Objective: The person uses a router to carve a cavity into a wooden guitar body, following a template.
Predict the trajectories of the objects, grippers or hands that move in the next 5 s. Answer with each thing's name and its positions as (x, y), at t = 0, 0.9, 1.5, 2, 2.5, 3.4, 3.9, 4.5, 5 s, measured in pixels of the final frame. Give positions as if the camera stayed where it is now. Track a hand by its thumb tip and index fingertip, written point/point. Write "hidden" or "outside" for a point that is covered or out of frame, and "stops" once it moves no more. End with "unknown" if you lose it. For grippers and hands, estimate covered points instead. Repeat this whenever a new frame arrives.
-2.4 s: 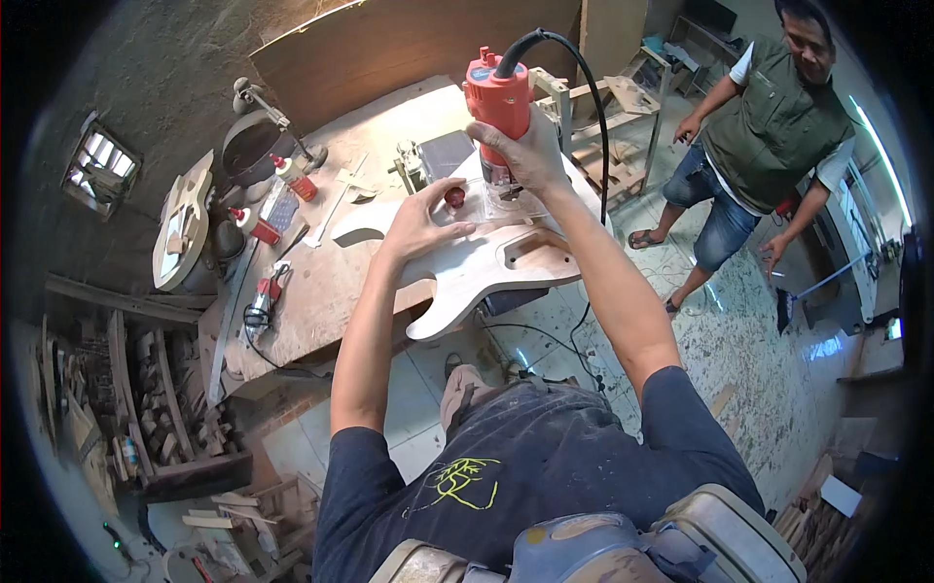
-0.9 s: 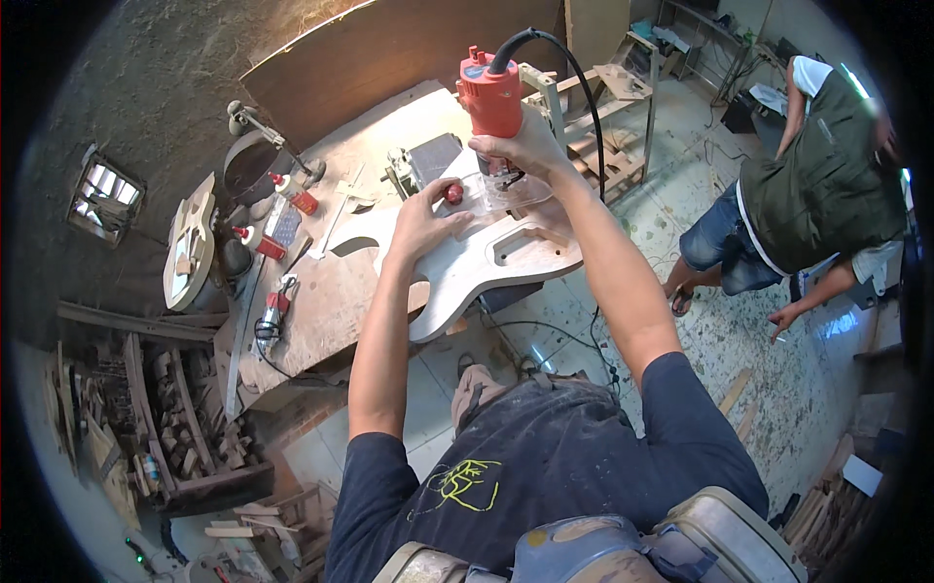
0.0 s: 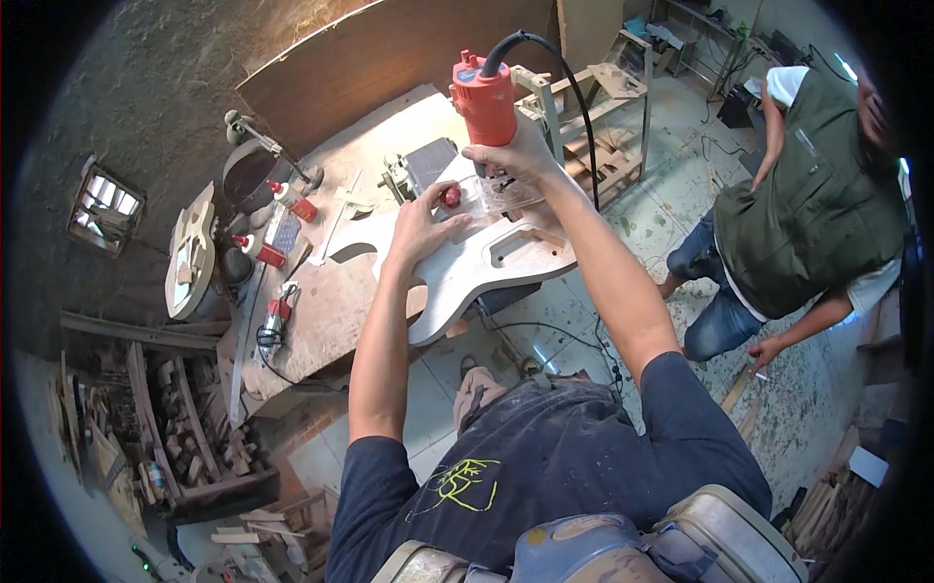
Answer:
red trim router: (487, 120) (476, 120) (428, 150) (412, 157) (411, 158) (465, 136) stops
left hand: (466, 222)/(452, 188) (449, 211)/(439, 180) (410, 236)/(403, 218) (400, 246)/(392, 227) (401, 247)/(394, 226) (442, 235)/(427, 213) (402, 279)/(388, 256) (387, 264)/(378, 266) (395, 241)/(396, 268)
right hand: (465, 157)/(471, 127) (450, 155)/(461, 124) (402, 185)/(415, 152) (391, 198)/(401, 157) (392, 200)/(403, 160) (444, 177)/(449, 135) (443, 178)/(448, 140) (446, 169)/(456, 151) (444, 171)/(455, 151)

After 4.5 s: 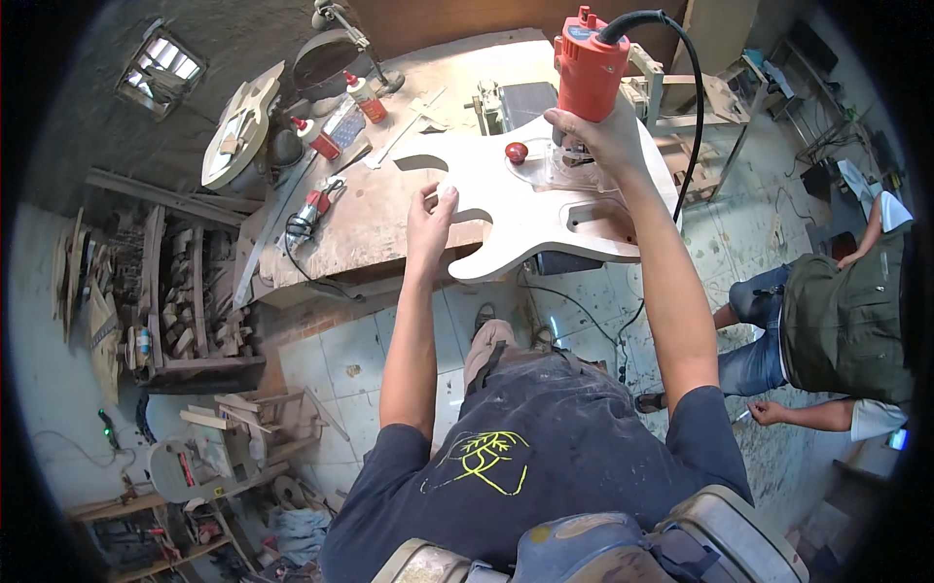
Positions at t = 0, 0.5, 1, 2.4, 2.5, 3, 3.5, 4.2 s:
red trim router: (588, 87) (588, 89) (589, 85) (616, 113) (616, 113) (617, 112) (596, 110) (603, 103)
left hand: (449, 187)/(437, 186) (465, 166)/(455, 195) (453, 159)/(455, 182) (478, 185)/(487, 205) (481, 182)/(488, 209) (479, 189)/(486, 208) (414, 199)/(410, 198) (528, 174)/(527, 134)
right hand: (551, 113)/(565, 99) (548, 114)/(564, 99) (550, 114)/(564, 95) (579, 132)/(594, 101) (581, 132)/(600, 97) (581, 135)/(598, 99) (560, 140)/(572, 104) (565, 124)/(585, 103)

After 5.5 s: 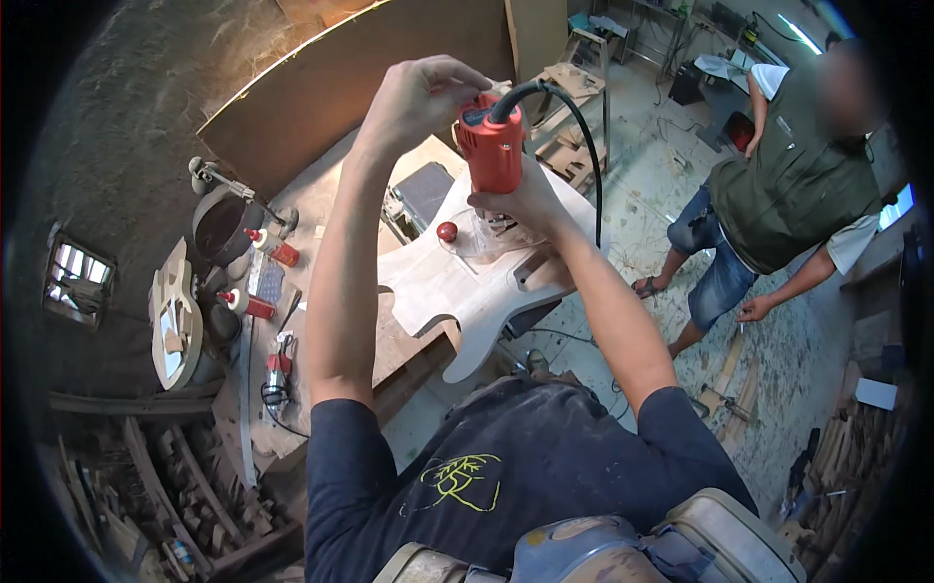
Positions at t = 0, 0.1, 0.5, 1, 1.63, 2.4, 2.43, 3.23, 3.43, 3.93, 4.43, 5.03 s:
red trim router: (495, 160) (494, 159) (495, 163) (474, 165) (469, 164) (493, 157) (494, 157) (483, 158) (484, 153) (454, 163) (479, 160) (476, 162)
left hand: (469, 90)/(483, 83) (471, 91)/(482, 86) (465, 83)/(469, 72) (446, 245)/(444, 224) (445, 245)/(445, 225) (452, 236)/(450, 217) (453, 236)/(450, 216) (448, 236)/(445, 218) (447, 236)/(446, 219) (432, 242)/(432, 225) (441, 243)/(440, 225) (438, 247)/(437, 229)
right hand: (471, 205)/(478, 165) (472, 203)/(478, 164) (475, 198)/(484, 171) (463, 209)/(468, 173) (463, 207)/(468, 171) (470, 192)/(476, 164) (470, 192)/(475, 163) (463, 193)/(468, 168) (467, 195)/(469, 156) (450, 205)/(454, 163) (458, 203)/(461, 167) (453, 208)/(460, 171)

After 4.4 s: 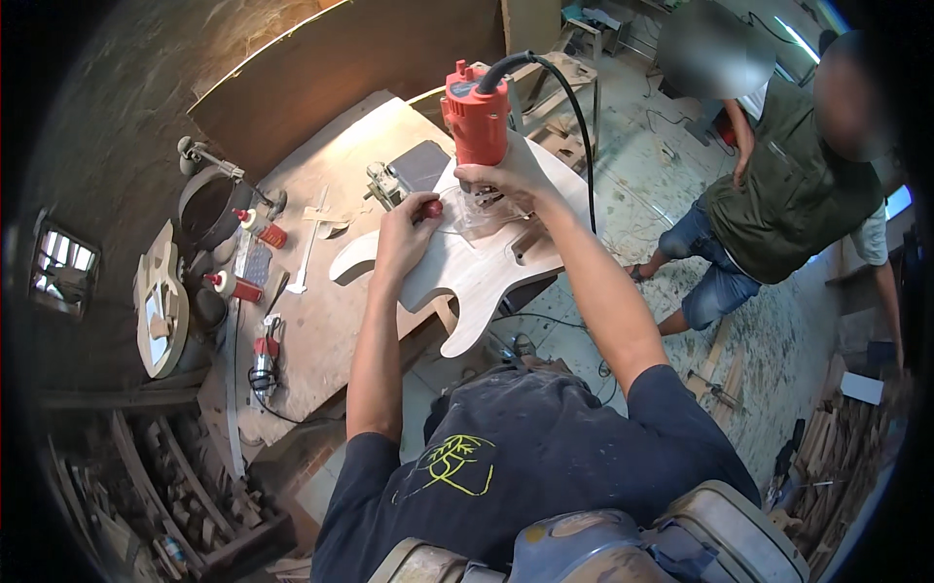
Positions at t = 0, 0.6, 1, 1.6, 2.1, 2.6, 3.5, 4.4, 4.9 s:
red trim router: (479, 136) (476, 137) (469, 140) (458, 145) (448, 147) (441, 151) (450, 159) (469, 166) (480, 171)
left hand: (437, 218)/(436, 200) (434, 222)/(434, 203) (427, 226)/(427, 205) (421, 232)/(419, 212) (415, 237)/(413, 217) (407, 244)/(407, 222) (413, 250)/(411, 230) (423, 259)/(422, 237) (428, 261)/(428, 240)
right hand: (458, 175)/(462, 141) (454, 180)/(460, 145) (448, 177)/(456, 153) (436, 185)/(445, 162) (427, 192)/(435, 161) (418, 198)/(429, 178) (425, 206)/(437, 181) (442, 218)/(449, 190) (453, 221)/(458, 190)

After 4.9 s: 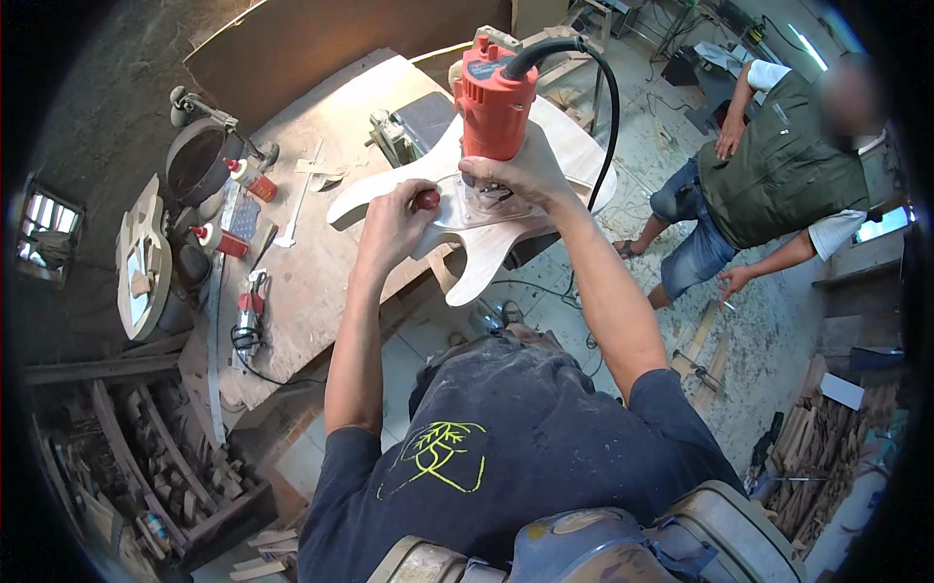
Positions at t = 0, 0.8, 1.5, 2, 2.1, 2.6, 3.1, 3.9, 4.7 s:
red trim router: (493, 121) (514, 117) (532, 111) (543, 111) (545, 109) (554, 107) (562, 103) (570, 101) (575, 97)
left hand: (430, 211)/(431, 190) (447, 205)/(446, 183) (456, 194)/(458, 174) (463, 190)/(466, 169) (465, 190)/(467, 169) (473, 185)/(477, 167) (479, 178)/(484, 161) (485, 173)/(493, 156) (491, 164)/(499, 147)
right hand: (465, 166)/(470, 137) (482, 161)/(487, 130) (499, 154)/(503, 125) (509, 147)/(512, 115) (510, 147)/(514, 118) (521, 140)/(521, 112) (529, 138)/(530, 110) (537, 132)/(539, 108) (541, 126)/(547, 107)

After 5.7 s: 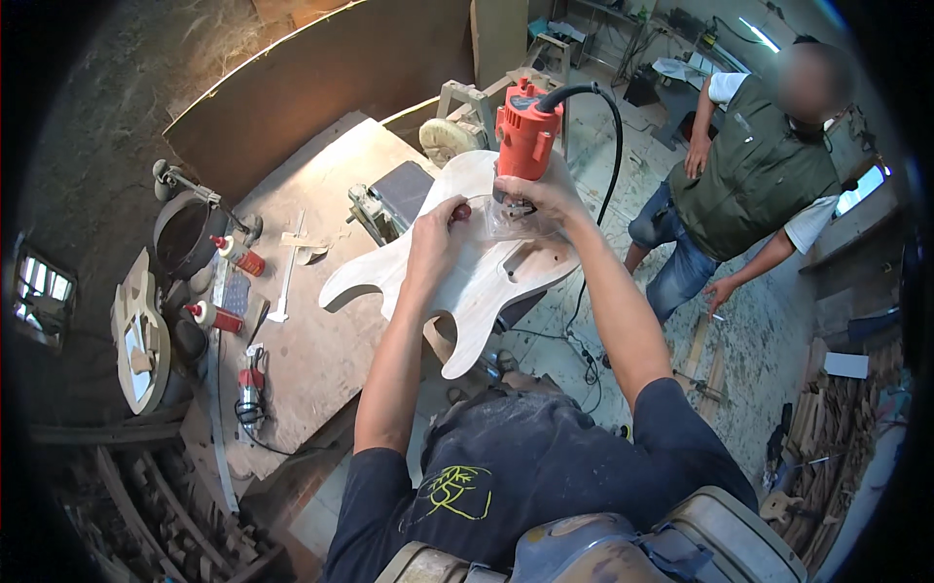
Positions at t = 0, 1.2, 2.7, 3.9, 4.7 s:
red trim router: (525, 149) (499, 139) (488, 145) (471, 151) (458, 158)
left hand: (460, 224)/(463, 200) (446, 211)/(445, 193) (435, 218)/(434, 199) (422, 226)/(421, 209) (412, 237)/(412, 219)
right hand: (499, 184)/(502, 158) (477, 171)/(484, 152) (465, 177)/(471, 159) (447, 191)/(453, 159) (435, 200)/(442, 166)

